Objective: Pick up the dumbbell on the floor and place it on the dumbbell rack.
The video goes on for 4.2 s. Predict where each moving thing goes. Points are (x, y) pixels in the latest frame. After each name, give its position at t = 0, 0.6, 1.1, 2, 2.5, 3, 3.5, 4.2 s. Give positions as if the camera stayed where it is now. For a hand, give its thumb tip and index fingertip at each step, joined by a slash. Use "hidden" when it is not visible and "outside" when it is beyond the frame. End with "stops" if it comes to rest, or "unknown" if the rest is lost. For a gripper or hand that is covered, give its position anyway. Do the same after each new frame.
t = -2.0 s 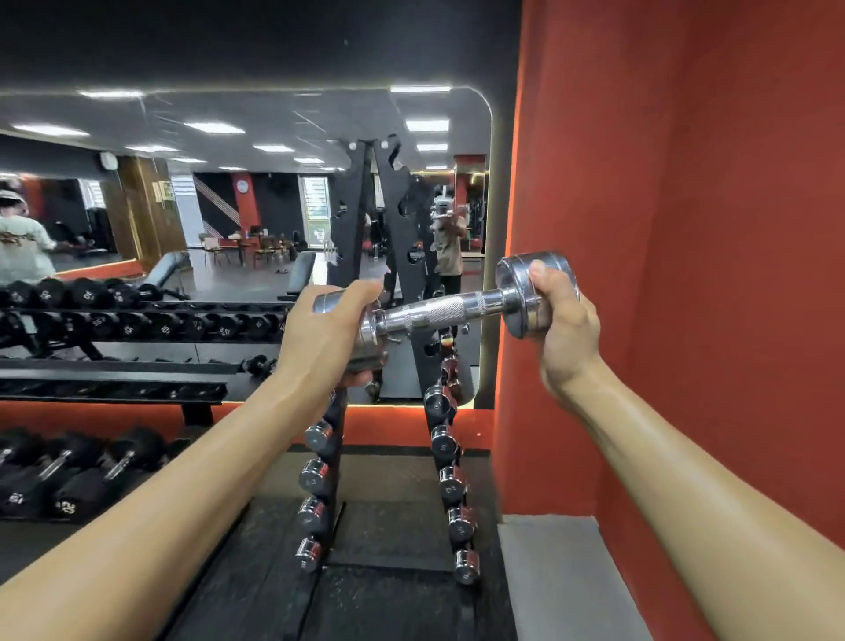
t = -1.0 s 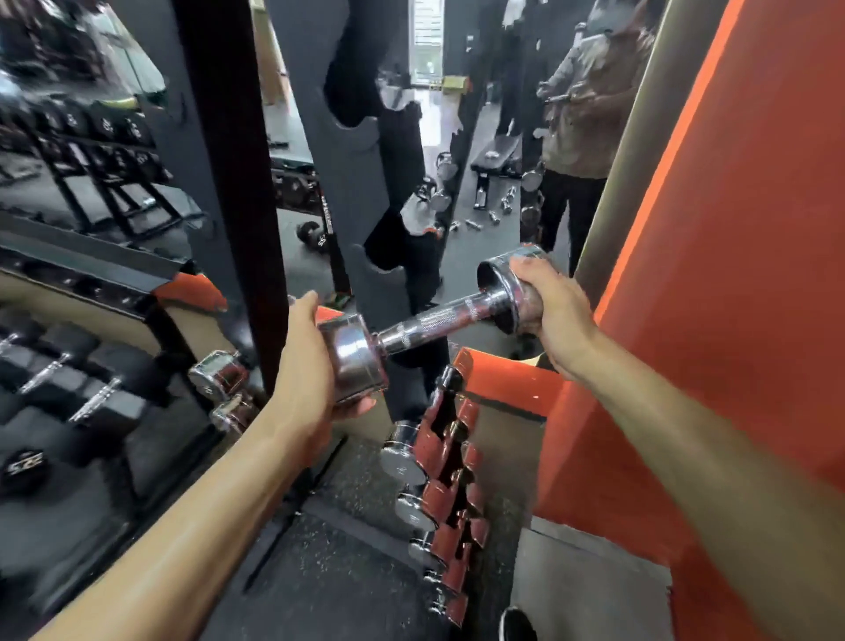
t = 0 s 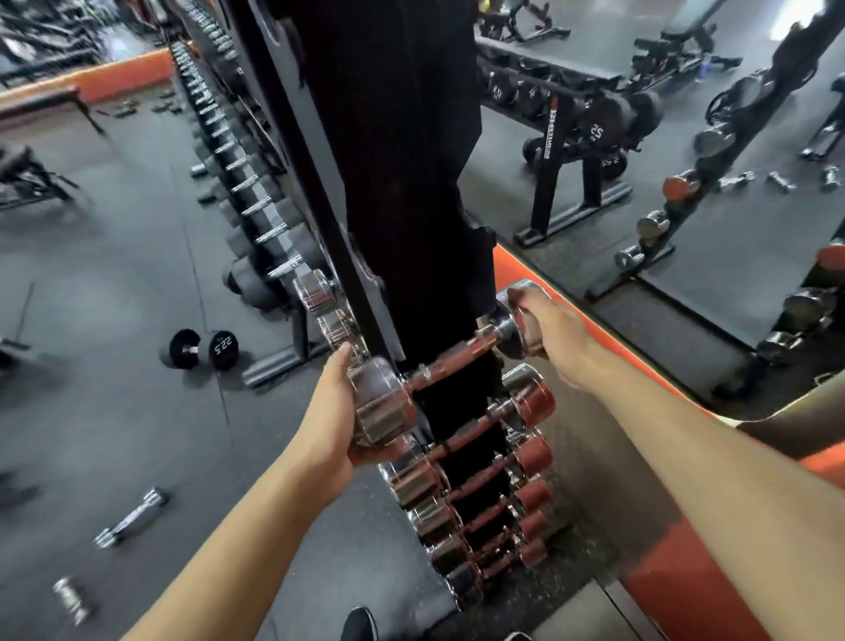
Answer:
chrome 5 kg dumbbell: (449, 362) (439, 376) (439, 376) hidden hidden hidden hidden hidden
left hand: (351, 345)/(386, 370) (237, 255)/(255, 252) unknown
right hand: (508, 287)/(530, 338) (523, 191)/(523, 191) unknown

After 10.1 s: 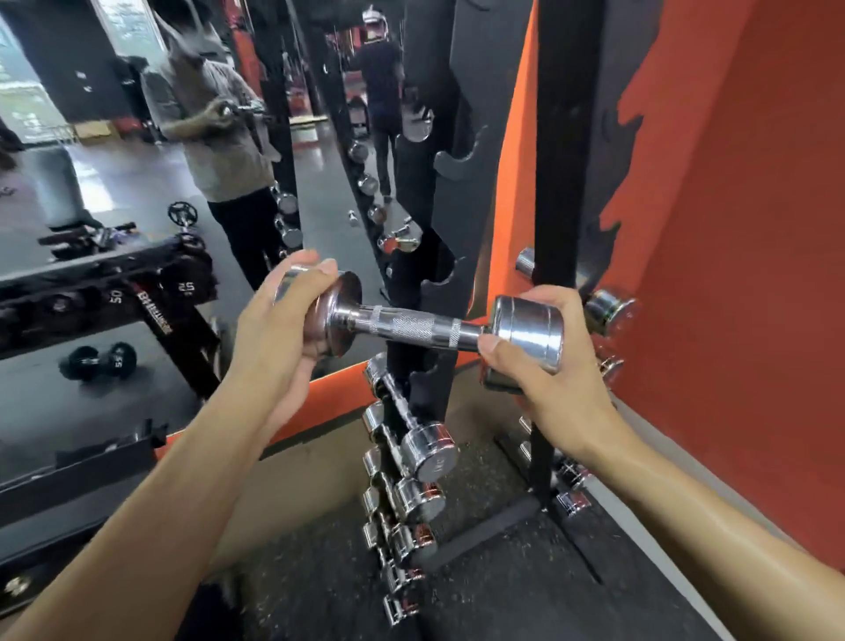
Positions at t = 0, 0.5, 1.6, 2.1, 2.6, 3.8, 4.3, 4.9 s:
chrome 5 kg dumbbell: (416, 328) (353, 291) (380, 323) (403, 336) (395, 333) hidden hidden hidden
left hand: (333, 264)/(329, 253) (330, 248)/(329, 240) (382, 275)/(388, 285) (405, 293)/(408, 304) (369, 242)/(372, 238) unknown
right hand: (485, 340)/(518, 302) (405, 319)/(450, 291) (404, 355)/(441, 346) (415, 363)/(459, 363) (455, 345)/(476, 346) unknown

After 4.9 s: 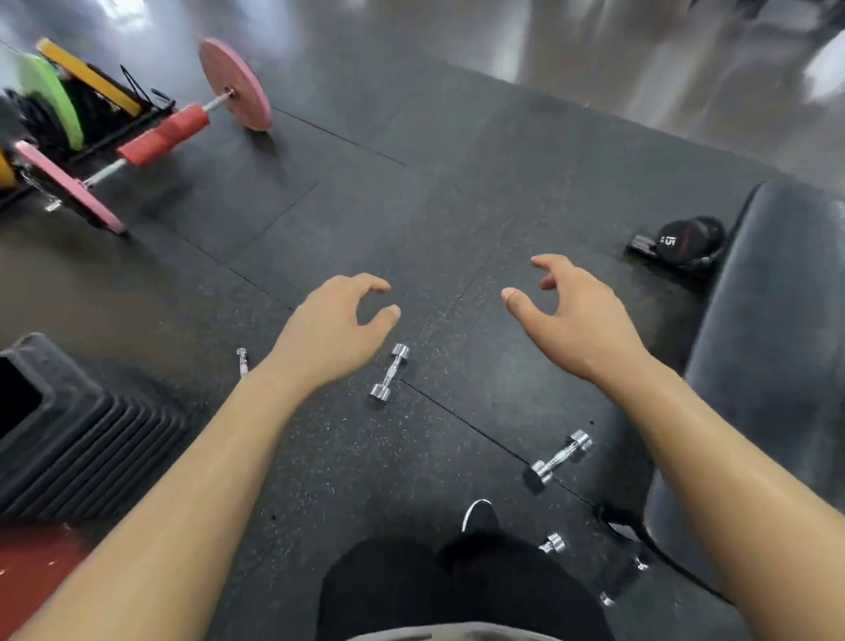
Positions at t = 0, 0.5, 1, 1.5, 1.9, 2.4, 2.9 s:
chrome 4 kg dumbbell: (389, 373) (389, 373) (389, 373) (389, 373) (391, 371) (395, 370) (347, 271)
left hand: (394, 307)/(387, 287) (349, 245)/(347, 249) (343, 319)/(344, 322) (365, 368)/(357, 376) (375, 375)/(370, 396) (385, 382)/(375, 388) (330, 286)/(314, 288)
right hand: (507, 288)/(532, 258) (422, 223)/(434, 210) (392, 289)/(393, 281) (394, 338)/(395, 328) (386, 350)/(394, 344) (396, 352)/(398, 349) (358, 250)/(363, 243)

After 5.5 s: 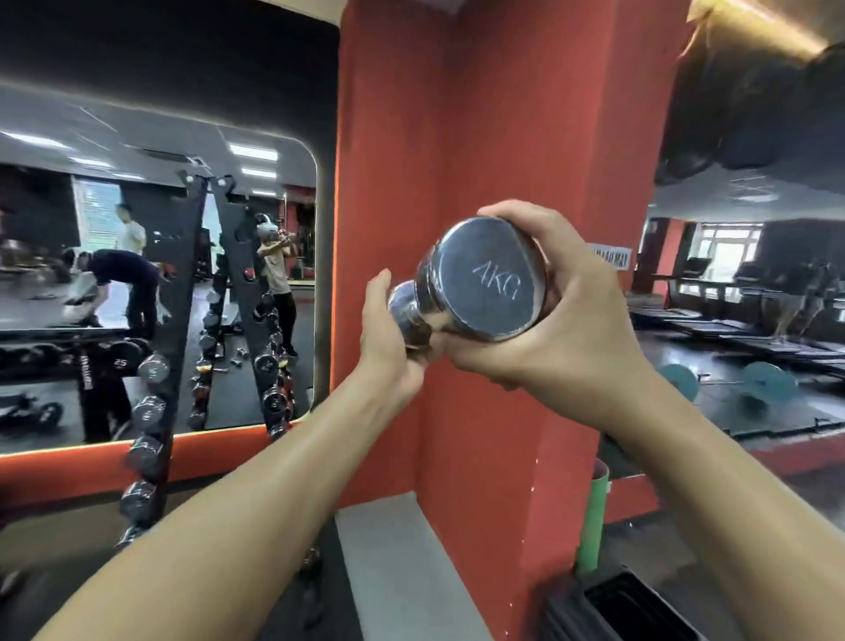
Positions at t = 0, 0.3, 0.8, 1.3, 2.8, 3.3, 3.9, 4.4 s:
chrome 4 kg dumbbell: (456, 291) (367, 272) (319, 257) (305, 270) (259, 304) (240, 330) (230, 341) (230, 341)
left hand: (400, 277)/(432, 283) (303, 257)/(318, 268) (260, 217)/(257, 215) (268, 243)/(265, 243) (258, 285)/(251, 287) (248, 306)/(247, 308) (249, 296)/(251, 294) (244, 276)/(247, 273)
right hand: (440, 338)/(483, 218) (388, 276)/(424, 208) (364, 246)/(377, 223) (340, 258)/(347, 248) (291, 273)/(287, 276) (272, 285)/(268, 296) (265, 288)/(261, 288) (277, 268)/(270, 267)

